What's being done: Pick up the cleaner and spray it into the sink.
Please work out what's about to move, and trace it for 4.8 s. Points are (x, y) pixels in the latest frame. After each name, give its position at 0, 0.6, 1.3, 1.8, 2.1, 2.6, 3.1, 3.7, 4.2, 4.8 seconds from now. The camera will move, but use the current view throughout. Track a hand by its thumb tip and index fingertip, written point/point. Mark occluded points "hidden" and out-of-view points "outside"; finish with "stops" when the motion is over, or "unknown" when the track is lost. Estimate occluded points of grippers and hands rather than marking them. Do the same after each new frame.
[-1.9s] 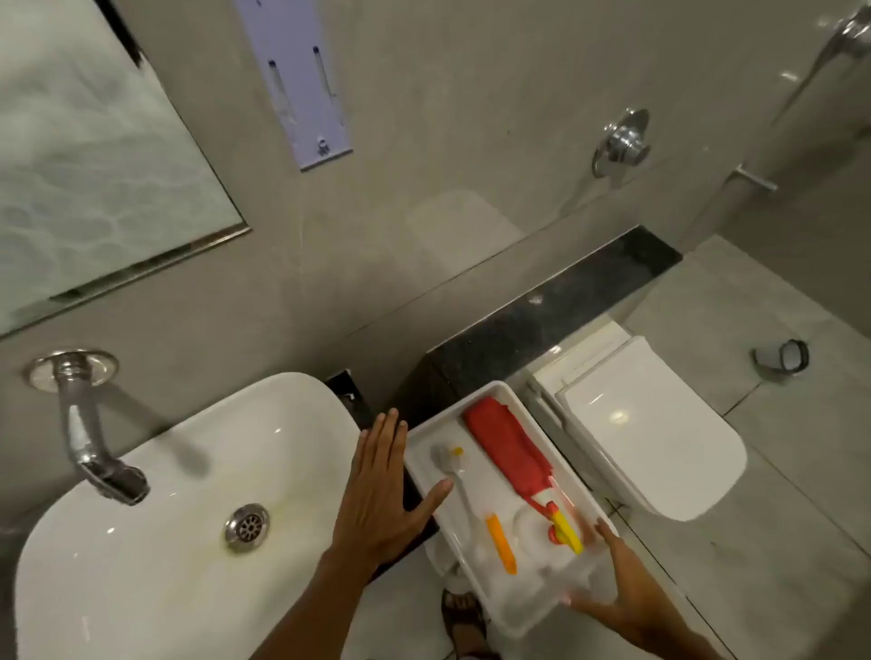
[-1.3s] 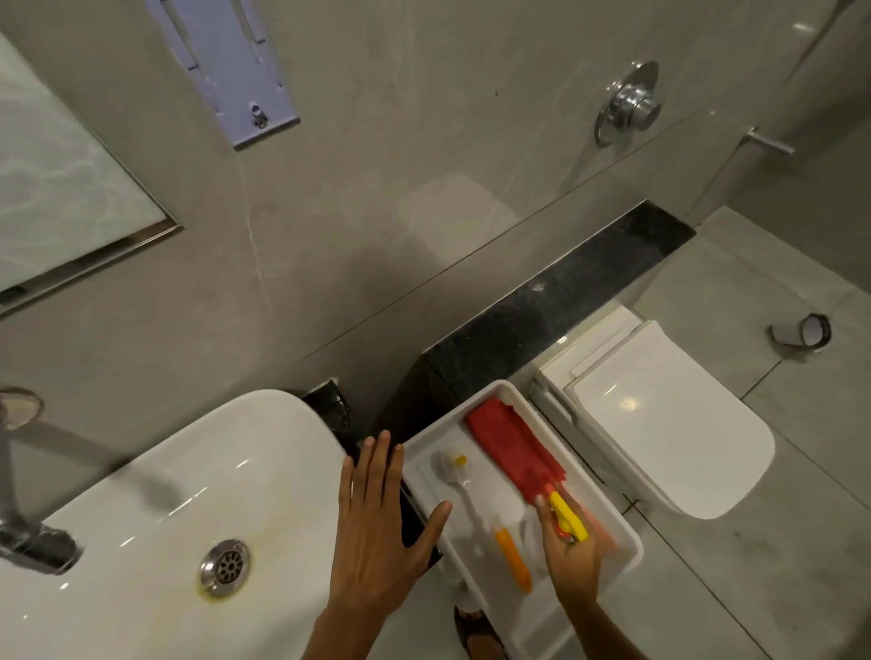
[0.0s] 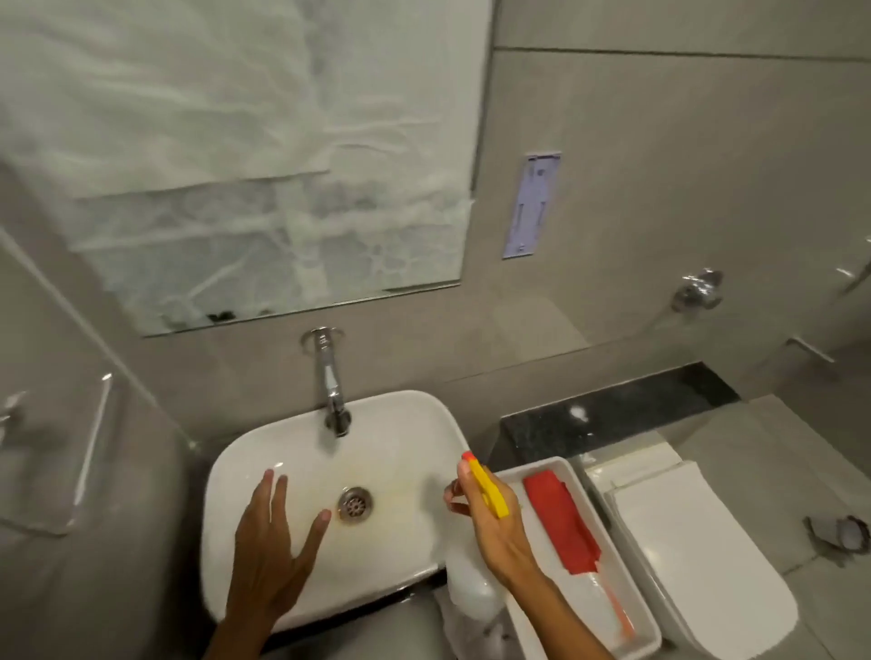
translucent spray bottle with yellow and red trigger: (476, 558) outside (413, 625) outside (329, 649) (418, 594) outside (332, 618) (442, 600) (591, 573)
left hand: (323, 515)/(285, 483) (248, 539)/(216, 514) (241, 552)/(213, 524) (237, 524)/(207, 514) (239, 522)/(206, 511) (240, 527)/(207, 511) (238, 528)/(207, 511) (233, 529)/(208, 514) (242, 524)/(220, 508) (467, 482)/(435, 453)
right hand: (465, 466)/(452, 494) (314, 539)/(310, 595) (429, 503)/(410, 540) (344, 567)/(338, 597) (309, 522)/(302, 551) (411, 485)/(401, 512) (366, 579)/(366, 590) (305, 503)/(302, 522) (440, 494)/(428, 518) (586, 508)/(597, 498)

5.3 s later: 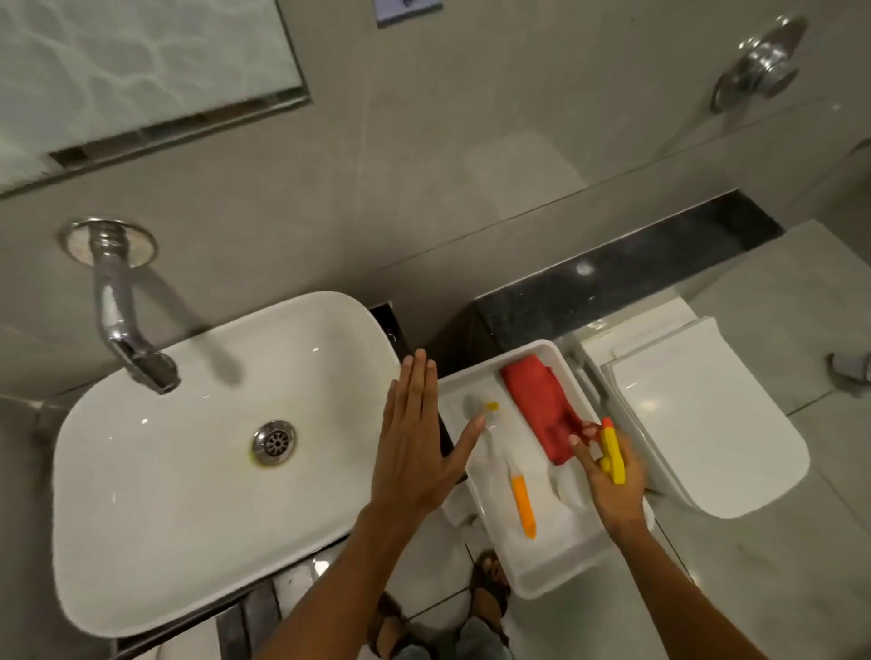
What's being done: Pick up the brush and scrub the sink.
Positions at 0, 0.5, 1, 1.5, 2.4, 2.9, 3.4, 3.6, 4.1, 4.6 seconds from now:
translucent spray bottle with yellow and red trigger: (585, 476) (585, 490) (593, 504) stops
scrub brush with orange handle: (508, 465) (508, 465) (508, 465) (505, 462) (282, 464) (257, 430) (193, 601) (210, 493) (178, 571) (323, 513)
left hand: (480, 417)/(430, 359) (467, 413)/(424, 360) (466, 413)/(424, 362) (462, 410)/(421, 362) (96, 472)/(73, 452) (73, 503)/(40, 483) (51, 510)/(46, 483) (51, 513)/(46, 483) (55, 509)/(48, 483) (45, 513)/(43, 483)
right hand: (575, 443)/(585, 434) (581, 475)/(592, 467) (572, 519)/(599, 540) (505, 484)/(520, 482) (269, 492)/(298, 507) (246, 456)/(277, 438) (183, 626)/(210, 606) (190, 512)/(228, 489) (166, 595)/(199, 579) (316, 528)/(332, 509)

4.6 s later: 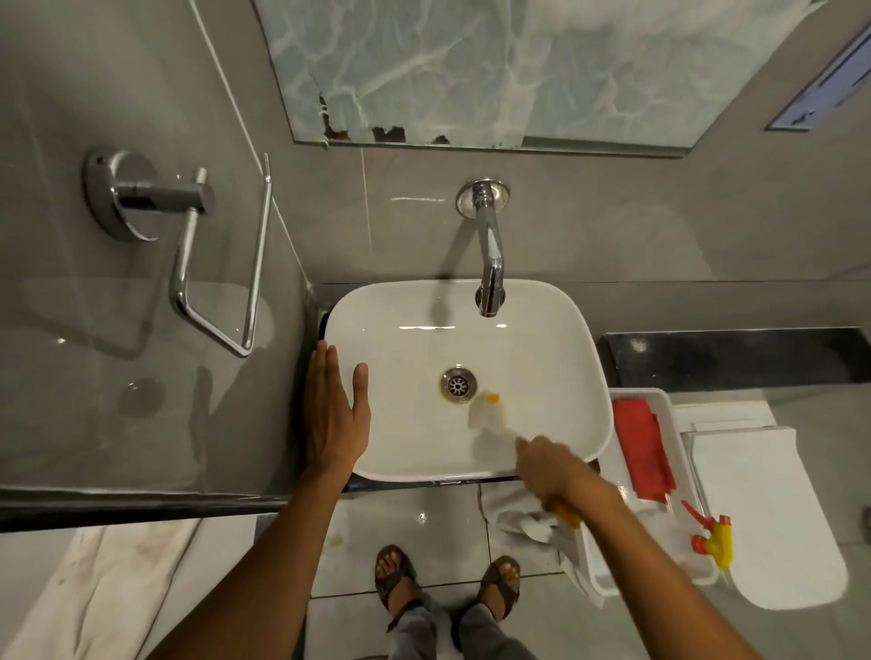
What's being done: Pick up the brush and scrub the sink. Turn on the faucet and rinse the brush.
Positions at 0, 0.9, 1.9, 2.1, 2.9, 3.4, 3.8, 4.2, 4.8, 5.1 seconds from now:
scrub brush with orange handle: (519, 450) (523, 480) (484, 457) (491, 468) (548, 441) (541, 449) (545, 464) (553, 453) (576, 473) (559, 460)
left hand: (359, 368)/(326, 346) (360, 370)/(330, 346) (362, 369)/(330, 348) (394, 377)/(363, 357) (513, 292)/(480, 291) (499, 296)/(477, 312) stops
right hand: (532, 457)/(529, 450) (524, 493)/(524, 479) (499, 457)/(497, 457) (485, 453)/(492, 473) (504, 425)/(508, 434) (498, 430)/(503, 441) (512, 428)/(499, 453) (516, 421)/(503, 453) (535, 436)/(540, 471) (523, 434)/(525, 451)

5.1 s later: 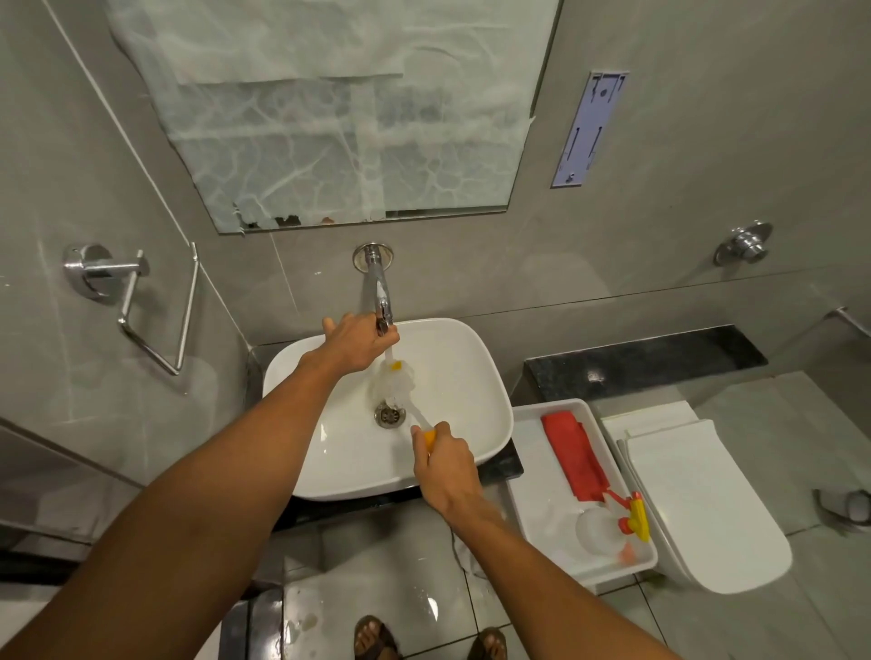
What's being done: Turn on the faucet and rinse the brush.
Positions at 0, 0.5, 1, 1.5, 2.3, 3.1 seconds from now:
scrub brush with orange handle: (416, 418) (421, 415) (419, 419) (418, 424) (462, 407) (559, 462)
left hand: (392, 326)/(378, 341) (392, 326)/(379, 344) (398, 332)/(391, 329) (400, 333)/(391, 328) (401, 327)/(393, 371) (544, 408)/(509, 363)
right hand: (420, 426)/(431, 444) (430, 415)/(430, 440) (420, 421)/(433, 439) (416, 428)/(428, 449) (462, 415)/(467, 430) (561, 466)/(558, 486)

